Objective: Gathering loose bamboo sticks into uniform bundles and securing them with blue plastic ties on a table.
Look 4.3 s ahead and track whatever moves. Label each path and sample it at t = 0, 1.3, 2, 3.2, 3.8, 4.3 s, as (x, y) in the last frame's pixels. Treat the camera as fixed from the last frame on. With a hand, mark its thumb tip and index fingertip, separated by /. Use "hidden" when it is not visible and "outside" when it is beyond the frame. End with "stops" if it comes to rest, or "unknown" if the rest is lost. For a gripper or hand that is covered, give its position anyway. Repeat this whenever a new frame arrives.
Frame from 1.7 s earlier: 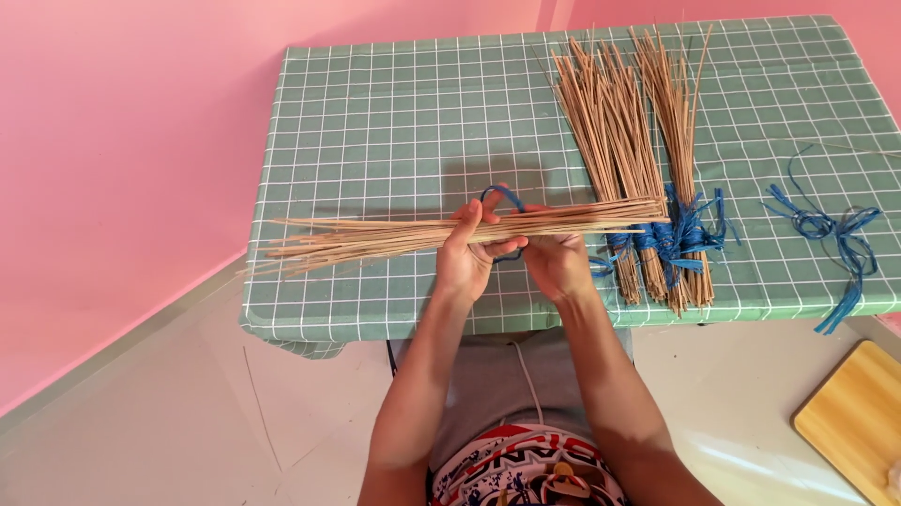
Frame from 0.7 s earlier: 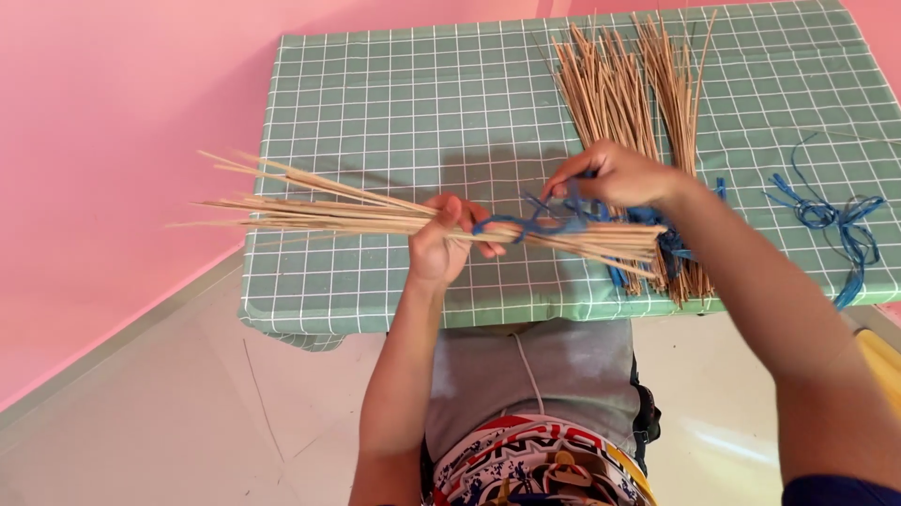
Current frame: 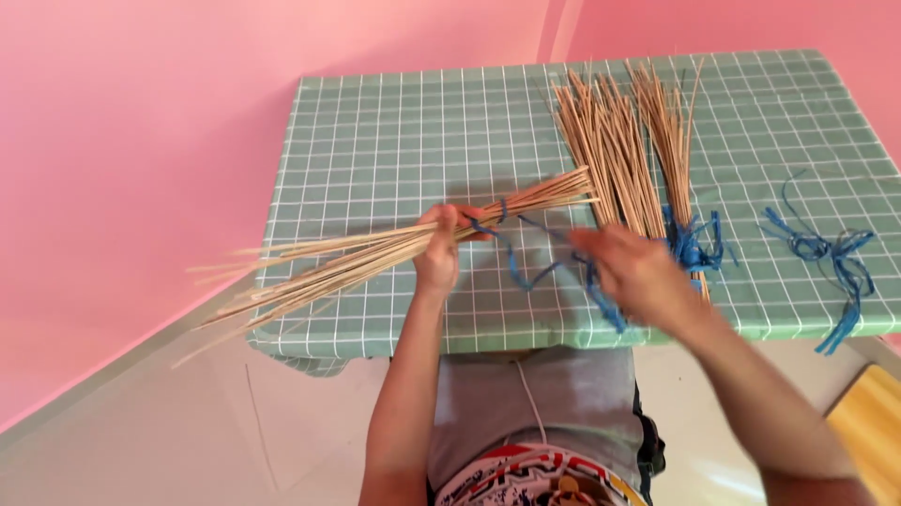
bundle of bamboo sticks: (401, 243) (404, 230) (389, 230) (391, 242) (420, 225) (416, 233)
blue plastic tie: (514, 246) (438, 213) (501, 231) (510, 233) (517, 221) (516, 228)
left hand: (443, 206)/(463, 228) (385, 200)/(403, 215) (457, 204)/(463, 229) (449, 214)/(460, 243) (438, 199)/(450, 227) (446, 204)/(456, 229)
right hand: (592, 250)/(574, 244) (561, 234)/(539, 214) (548, 245)/(541, 244) (541, 255)/(546, 260) (542, 248)/(548, 239) (530, 261)/(528, 239)

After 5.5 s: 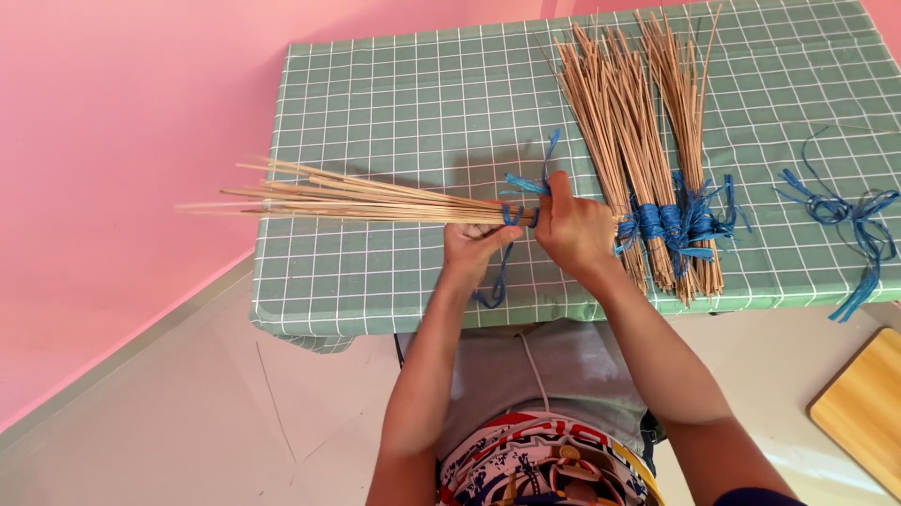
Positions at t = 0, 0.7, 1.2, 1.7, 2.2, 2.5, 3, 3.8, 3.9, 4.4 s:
bundle of bamboo sticks: (415, 207) (407, 194) (403, 232) (408, 226) (403, 211) (403, 228) (415, 229) (421, 231) stops
blue plastic tie: (515, 214) (521, 213) (524, 227) (514, 228) (512, 217) (512, 213) (517, 220) (504, 220) (500, 219) (502, 228)
left hand: (520, 233)/(501, 207) (515, 236)/(507, 192) (525, 242)/(509, 234) (500, 233)/(486, 221) (516, 234)/(504, 212) (510, 225)/(502, 214) (498, 215)/(492, 208) (500, 221)/(490, 218) (504, 220)/(496, 212) (494, 228)/(493, 217)
right hand: (547, 197)/(555, 193) (547, 204)/(556, 202) (540, 202)/(549, 207) (536, 201)/(547, 204) (534, 200)/(542, 206) (523, 211)/(534, 214) (521, 210)/(544, 199) (515, 233)/(518, 197) (514, 226)/(513, 216) (513, 230)/(538, 204)

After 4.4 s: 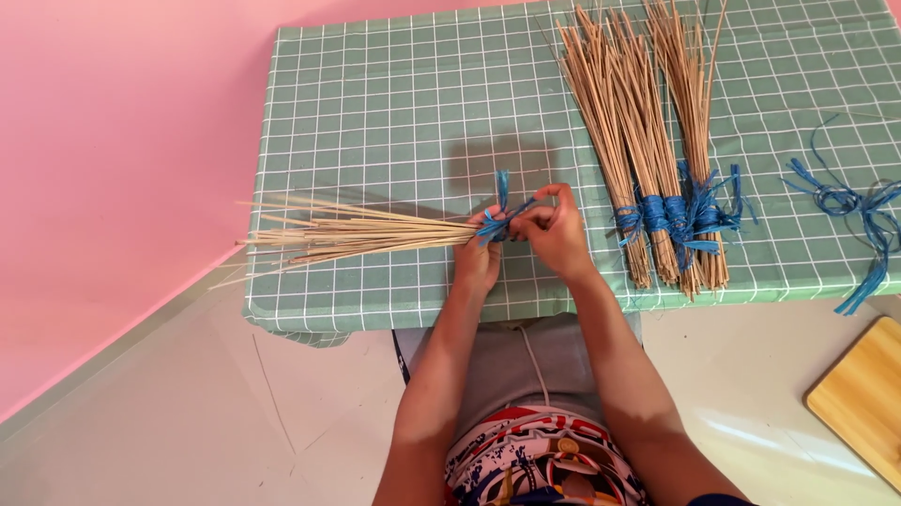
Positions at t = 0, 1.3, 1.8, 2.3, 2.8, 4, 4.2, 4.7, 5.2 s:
left hand: (493, 224)/(492, 212) (510, 222)/(501, 215) (496, 212)/(489, 223) (499, 209)/(492, 222) (492, 206)/(485, 220) (505, 212)/(499, 219) (502, 213)/(496, 220) (501, 212)/(497, 218) (494, 208)/(497, 206)
right hand: (512, 225)/(538, 200) (515, 220)/(517, 201) (516, 229)/(504, 221) (509, 231)/(499, 226) (501, 228)/(496, 226) (510, 219)/(511, 204) (510, 221)/(503, 214) (515, 232)/(515, 219) (531, 218)/(533, 215)

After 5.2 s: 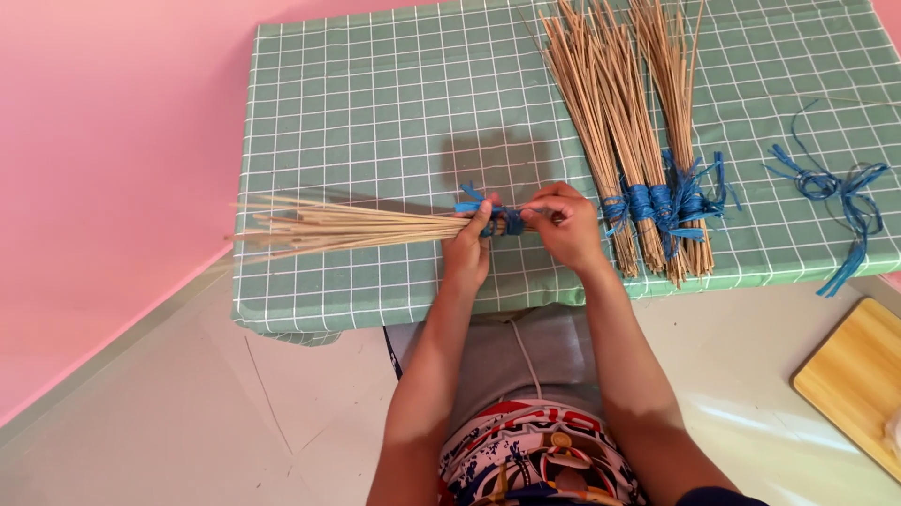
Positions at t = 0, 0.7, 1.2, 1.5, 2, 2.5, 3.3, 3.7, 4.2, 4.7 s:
bundle of bamboo sticks: (403, 226) (390, 152) (403, 129) (403, 126) (412, 126) (423, 149) (464, 153) (496, 146) (573, 166) (580, 172)
blue plastic tie: (507, 219) (499, 195) (500, 206) (494, 205) (491, 215) (495, 232) (520, 247) (547, 248) (595, 224) (601, 229)
left hand: (484, 204)/(487, 201) (461, 145)/(468, 148) (480, 134)/(485, 147) (448, 119)/(459, 148) (440, 132)/(459, 163) (443, 160)/(465, 182) (477, 170)/(498, 190) (523, 167)/(536, 189) (516, 178)/(515, 159) (474, 194)/(481, 190)
right hand: (521, 213)/(523, 209) (522, 226)/(525, 234) (538, 245)/(548, 221) (557, 278)/(558, 239) (551, 284)/(540, 254) (544, 295)/(539, 260) (540, 326)/(542, 271) (552, 284)/(569, 242) (593, 259)/(591, 237) (593, 271)/(607, 248)

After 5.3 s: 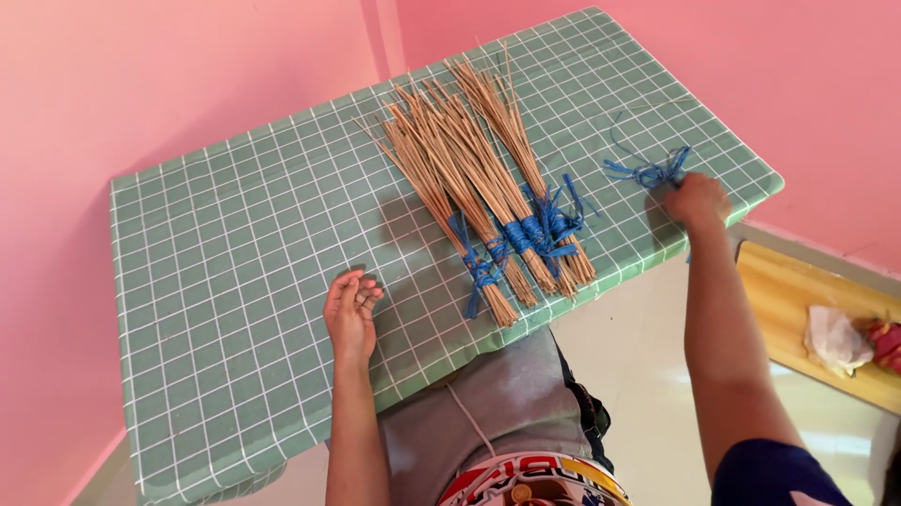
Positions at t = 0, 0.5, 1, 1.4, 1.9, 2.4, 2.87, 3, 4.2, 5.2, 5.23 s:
bundle of bamboo sticks: (525, 162) (525, 162) (527, 165) (540, 157) (521, 159) (355, 277) (332, 329) (319, 340) (290, 321) (282, 274) (283, 272)
blue plastic tie: (664, 174) (607, 118) (560, 152) stops
blue plastic tie: (558, 218) (558, 218) (557, 219) (567, 206) (560, 221) (521, 236) (518, 242) (517, 243) (584, 229) (593, 231) (593, 231)
left hand: (352, 282)/(356, 273) (352, 283)/(356, 274) (354, 280)/(359, 273) (361, 277)/(365, 270) (408, 265)/(407, 257) (394, 254)/(404, 244) (315, 314)/(330, 317) (298, 326)/(318, 330) (274, 303)/(296, 303) (273, 255)/(301, 272) (273, 256)/(300, 271)
right hand: (674, 194)/(685, 190) (630, 130)/(632, 88) (521, 191)/(542, 185) (540, 177)/(547, 179) (527, 180)/(528, 165) (433, 277)/(423, 254) (431, 269)/(428, 261) (431, 267)/(432, 261) (563, 224)/(561, 195) (468, 318)/(462, 318) (470, 316)/(462, 315)

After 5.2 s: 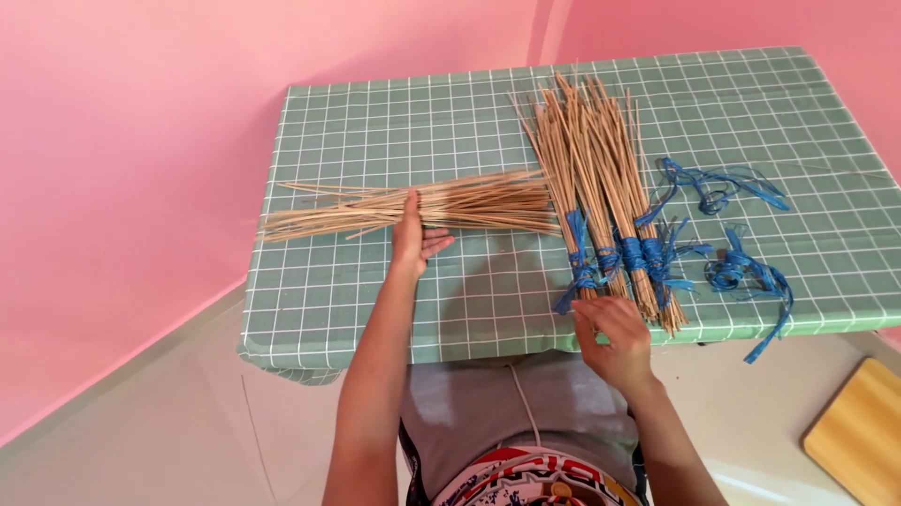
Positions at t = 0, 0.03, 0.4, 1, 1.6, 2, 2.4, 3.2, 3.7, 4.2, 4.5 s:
bundle of bamboo sticks: (563, 208) (563, 208) (563, 208) (575, 217) (594, 188) (581, 182) (530, 188) (386, 236) (384, 248) (362, 242) (308, 253)
blue plastic tie: (581, 273) (581, 273) (581, 273) (591, 267) (616, 257) (601, 266) (562, 278) (489, 288) (481, 292) (530, 299) (656, 238)
left hand: (412, 186)/(421, 211) (411, 186)/(421, 209) (413, 199)/(431, 215) (433, 226)/(452, 222) (464, 237)/(469, 233) (447, 221)/(456, 232) (439, 200)/(448, 210) (413, 221)/(421, 251) (422, 232)/(428, 253) (365, 220)/(385, 248) (302, 226)/(326, 257)
right hand: (578, 309)/(572, 305) (579, 307)/(574, 303) (616, 279)/(619, 274) (574, 277)/(604, 282) (598, 274)/(628, 276) (586, 275)/(617, 279) (562, 284)/(594, 290) (508, 283)/(523, 284) (501, 284)/(499, 270) (551, 281)/(556, 280) (654, 258)/(669, 247)

